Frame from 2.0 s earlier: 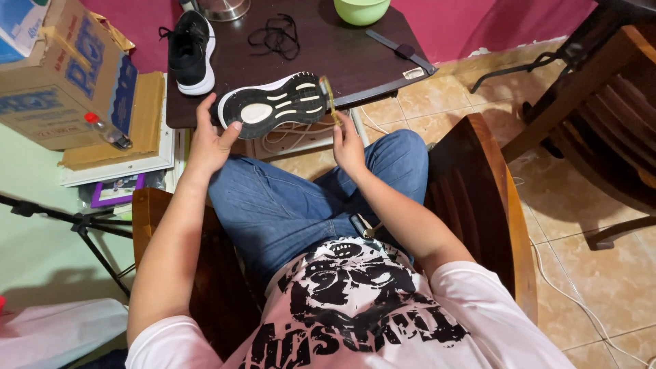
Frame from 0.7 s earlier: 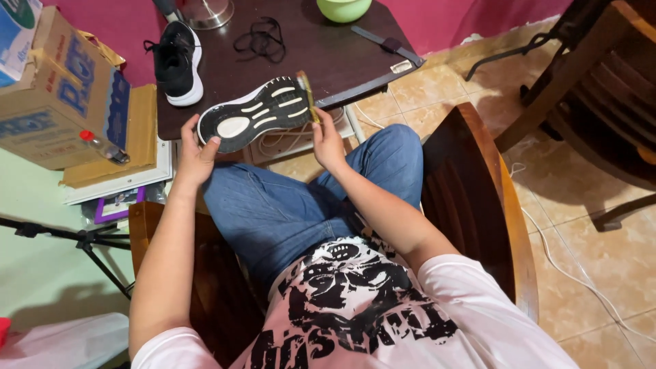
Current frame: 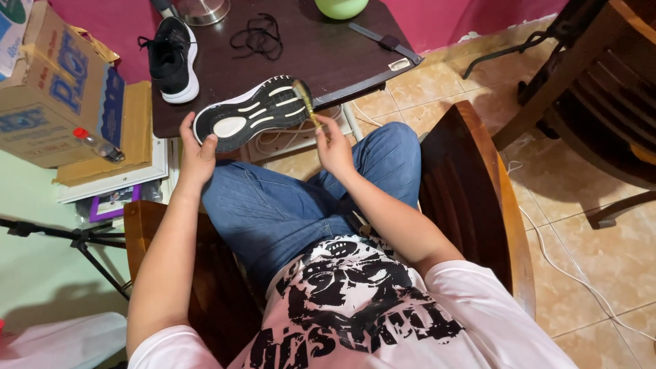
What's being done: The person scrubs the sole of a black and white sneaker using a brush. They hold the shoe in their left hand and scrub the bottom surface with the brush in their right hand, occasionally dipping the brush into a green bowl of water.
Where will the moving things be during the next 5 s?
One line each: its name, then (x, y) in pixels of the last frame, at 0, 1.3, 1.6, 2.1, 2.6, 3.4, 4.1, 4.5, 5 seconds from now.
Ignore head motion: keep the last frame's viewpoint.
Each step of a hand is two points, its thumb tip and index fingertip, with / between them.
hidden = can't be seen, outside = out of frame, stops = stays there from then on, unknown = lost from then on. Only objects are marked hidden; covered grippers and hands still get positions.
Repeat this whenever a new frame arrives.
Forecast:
yellow toothbrush: (309, 106) (309, 95) (306, 94) (298, 98) (267, 115) (238, 118) (241, 110) (249, 118) (258, 117)
left hand: (217, 133)/(193, 111) (222, 132)/(195, 109) (222, 130)/(194, 106) (223, 129)/(195, 108) (222, 130)/(194, 108) (232, 130)/(195, 103) (240, 133)/(200, 105) (238, 134)/(199, 107) (234, 131)/(198, 113)
right hand: (317, 132)/(314, 117) (313, 121)/(312, 104) (312, 122)/(310, 104) (304, 126)/(304, 107) (287, 140)/(280, 125) (265, 138)/(251, 124) (281, 131)/(264, 116) (281, 143)/(267, 127) (280, 144)/(272, 126)

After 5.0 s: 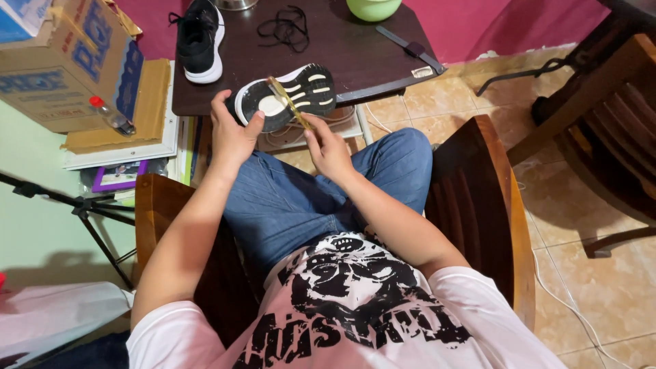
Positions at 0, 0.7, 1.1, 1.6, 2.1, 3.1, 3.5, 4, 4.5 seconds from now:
black and white sneaker: (285, 98) (281, 95) (282, 92) (267, 79) (269, 72) (256, 65) (251, 58) stops
yellow toothbrush: (289, 104) (312, 98) (317, 94) (369, 54) outside outside outside outside outside
left hand: (263, 114)/(229, 92) (251, 107)/(224, 95) (268, 108)/(226, 85) (220, 100)/(194, 76) (231, 102)/(200, 78) (216, 97)/(187, 83) (211, 96)/(184, 83) (201, 102)/(182, 86) (207, 102)/(184, 82)
right hand: (307, 133)/(301, 114) (326, 126)/(321, 109) (333, 120)/(328, 105) (376, 79)/(376, 70) outside outside outside outside outside

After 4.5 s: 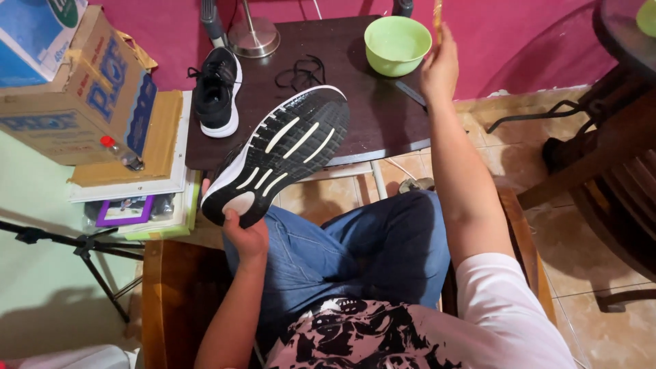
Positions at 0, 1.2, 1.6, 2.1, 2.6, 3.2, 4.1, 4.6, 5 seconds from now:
black and white sneaker: (277, 153) (285, 162) (289, 179) (288, 181) (288, 181) (290, 183) stops
yellow toothbrush: (438, 18) (403, 94) (384, 129) (370, 143) (344, 156) (371, 139) (362, 169) (362, 165) (385, 146)
left hand: (230, 209)/(206, 181) (239, 231)/(206, 205) (238, 253)/(208, 220) (242, 254)/(210, 225) (232, 249)/(223, 218) (237, 249)/(219, 221) (244, 255)/(215, 231) (240, 251)/(213, 228) (239, 252)/(214, 229)
right hand: (437, 50)/(444, 23) (418, 132)/(415, 110) (407, 165)/(403, 145) (395, 173)/(391, 159) (377, 180)/(368, 168) (396, 172)/(389, 156) (394, 196)/(385, 184) (392, 195)/(384, 182) (408, 185)/(405, 167)

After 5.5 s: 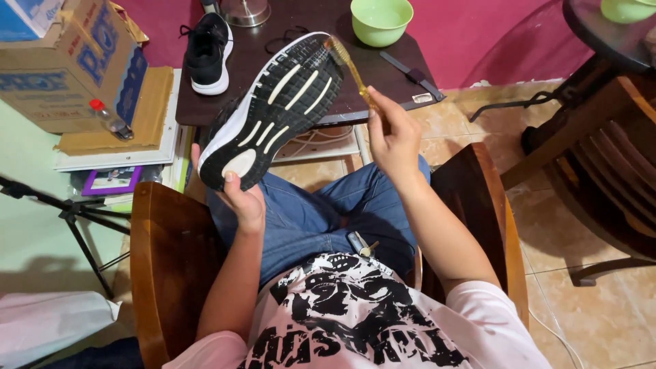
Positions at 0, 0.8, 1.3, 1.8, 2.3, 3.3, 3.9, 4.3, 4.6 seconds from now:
black and white sneaker: (272, 109) (272, 111) (272, 110) (275, 112) (270, 113) (269, 99) (256, 108) (267, 120) (270, 119)
yellow toothbrush: (353, 71) (349, 68) (356, 69) (384, 73) (381, 95) (389, 80) (377, 121) (378, 124) (385, 111)
left hand: (231, 169)/(192, 145) (234, 170)/(194, 146) (218, 163)/(194, 141) (216, 163)/(206, 131) (200, 151)/(204, 130) (194, 119)/(184, 94) (183, 119)/(164, 75) (200, 124)/(187, 86) (204, 126)/(190, 85)
right hand: (374, 112)/(369, 91) (361, 112)/(360, 90) (373, 107)/(369, 86) (422, 84)/(403, 73) (414, 98)/(400, 90) (417, 94)/(405, 79) (407, 127)/(396, 117) (411, 122)/(397, 117) (410, 121)/(399, 111)

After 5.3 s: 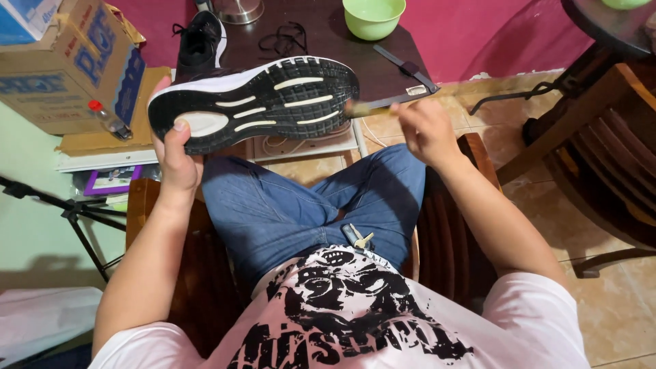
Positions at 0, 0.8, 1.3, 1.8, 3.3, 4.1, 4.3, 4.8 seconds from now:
black and white sneaker: (254, 105) (259, 103) (265, 107) (262, 104) (264, 110) (268, 115) (270, 116) (272, 119)
yellow toothbrush: (377, 106) (378, 112) (380, 110) (379, 115) (373, 127) (376, 125) (381, 116) (384, 114)
left hand: (181, 120)/(165, 79) (188, 127)/(166, 84) (193, 128)/(173, 88) (189, 126)/(170, 87) (194, 128)/(174, 87) (201, 129)/(183, 88) (202, 130)/(185, 89) (205, 131)/(189, 88)

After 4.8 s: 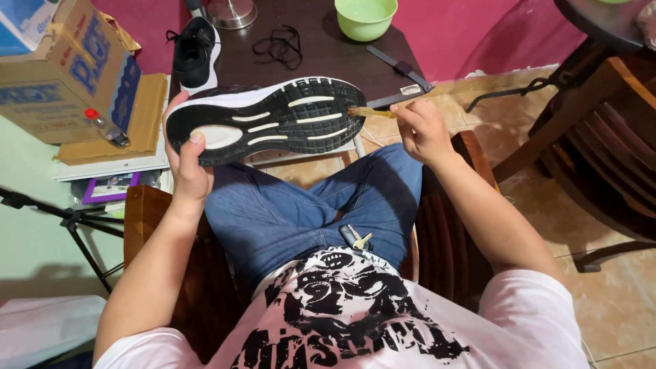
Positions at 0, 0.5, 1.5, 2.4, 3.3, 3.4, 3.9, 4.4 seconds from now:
yellow toothbrush: (378, 113) (373, 118) (373, 125) (368, 123) (380, 103) (376, 108) (371, 121) (381, 107)
left hand: (198, 135)/(182, 93) (191, 133)/(172, 92) (184, 133)/(166, 92) (188, 134)/(169, 92) (189, 134)/(170, 92) (188, 135)/(169, 92) (187, 135)/(172, 94) (192, 136)/(177, 93)
right hand: (403, 116)/(389, 107) (398, 122)/(385, 113) (402, 121)/(386, 115) (396, 121)/(382, 115) (402, 115)/(391, 102) (397, 121)/(385, 110) (387, 126)/(378, 118) (393, 119)/(386, 106)

